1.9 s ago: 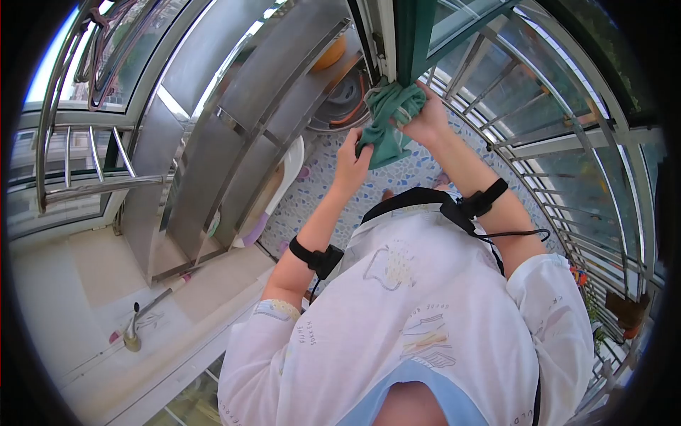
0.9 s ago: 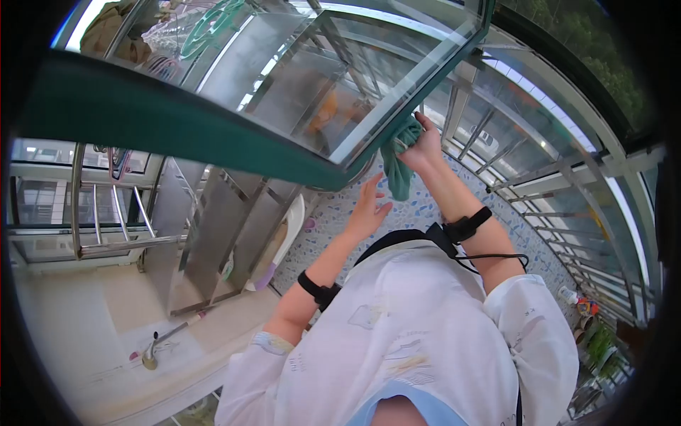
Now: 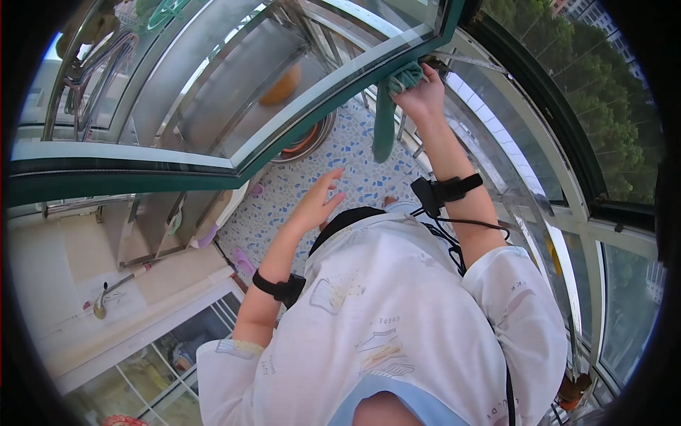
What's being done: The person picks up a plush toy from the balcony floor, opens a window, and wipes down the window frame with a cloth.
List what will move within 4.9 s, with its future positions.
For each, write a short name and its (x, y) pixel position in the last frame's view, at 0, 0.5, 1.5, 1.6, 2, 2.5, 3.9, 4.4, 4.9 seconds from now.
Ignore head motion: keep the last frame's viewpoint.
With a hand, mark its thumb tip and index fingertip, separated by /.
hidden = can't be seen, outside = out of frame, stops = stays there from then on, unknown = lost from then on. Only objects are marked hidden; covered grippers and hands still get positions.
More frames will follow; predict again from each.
green cleaning cloth: (395, 91) (434, 77) (391, 102) (390, 98) (370, 104) (284, 173) (248, 225) (258, 213) (252, 232)
left hand: (344, 196)/(341, 168) (336, 201)/(331, 177) (323, 212)/(317, 187) (321, 216)/(315, 192) (295, 220)/(286, 196) (260, 239)/(253, 219) (257, 240)/(250, 218) (245, 222)/(242, 211) (234, 239)/(233, 225)
right hand: (423, 62)/(407, 51) (457, 53)/(450, 49) (437, 59)/(428, 54) (431, 62)/(420, 55) (375, 90)/(361, 84) (300, 151)/(287, 149) (238, 215)/(235, 213) (280, 197)/(285, 195) (264, 222)/(263, 205)

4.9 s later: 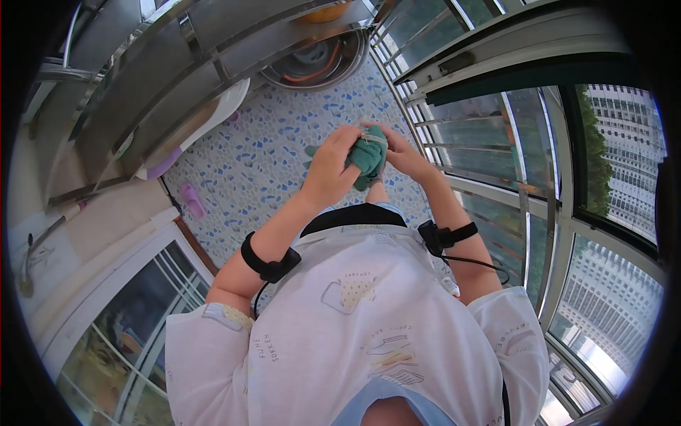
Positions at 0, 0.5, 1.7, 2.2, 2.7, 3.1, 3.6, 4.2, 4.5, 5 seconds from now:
green cleaning cloth: (366, 154) (359, 136) (388, 113) (389, 122) (385, 115) (388, 115) (428, 113) (500, 95) (507, 96) (480, 105)
left hand: (360, 157)/(364, 136) (334, 136)/(334, 118) (342, 146)/(344, 125) (332, 151)/(334, 132) (334, 154)/(335, 135) (344, 154)/(345, 134) (389, 140)/(389, 122) (485, 116)/(483, 104) (495, 121)/(492, 110) (442, 110)/(434, 94)
right hand: (372, 145)/(365, 123) (404, 137)/(398, 137) (448, 100)/(434, 88) (461, 102)/(444, 87) (446, 101)/(430, 84) (444, 99)/(431, 81) (483, 89)/(478, 74) (525, 80)/(526, 71) (528, 79)/(530, 72) (518, 99)/(511, 92)

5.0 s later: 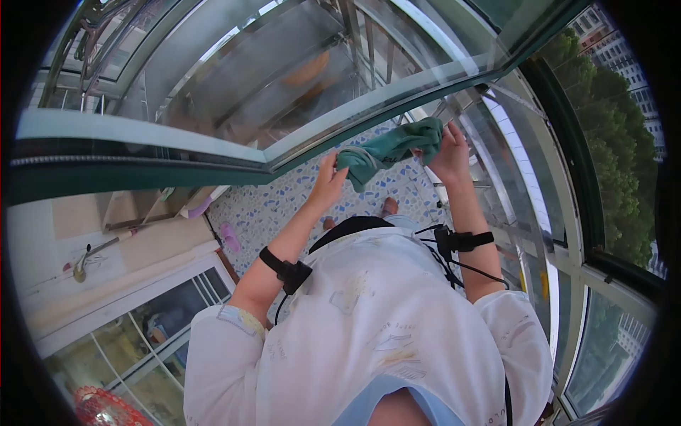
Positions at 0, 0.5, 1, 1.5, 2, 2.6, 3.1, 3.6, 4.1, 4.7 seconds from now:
green cleaning cloth: (390, 147) (305, 174) (265, 185) (275, 174) (278, 175) (283, 174) (270, 173) (354, 139) (454, 98) (377, 149)
left hand: (346, 164)/(340, 149) (257, 165)/(268, 161) (245, 205)/(247, 185) (262, 181)/(259, 164) (243, 190)/(249, 164) (258, 180)/(262, 160) (240, 187)/(246, 163) (280, 189)/(289, 163) (340, 184)/(357, 169) (386, 166)/(384, 155)
right hand: (450, 121)/(430, 117) (349, 142)/(334, 144) (303, 169)/(293, 166) (301, 168)/(295, 158) (331, 166)/(320, 148) (309, 163)/(298, 161) (302, 143)/(285, 141) (383, 100)/(362, 95) (476, 84)/(468, 69) (406, 121)/(390, 122)

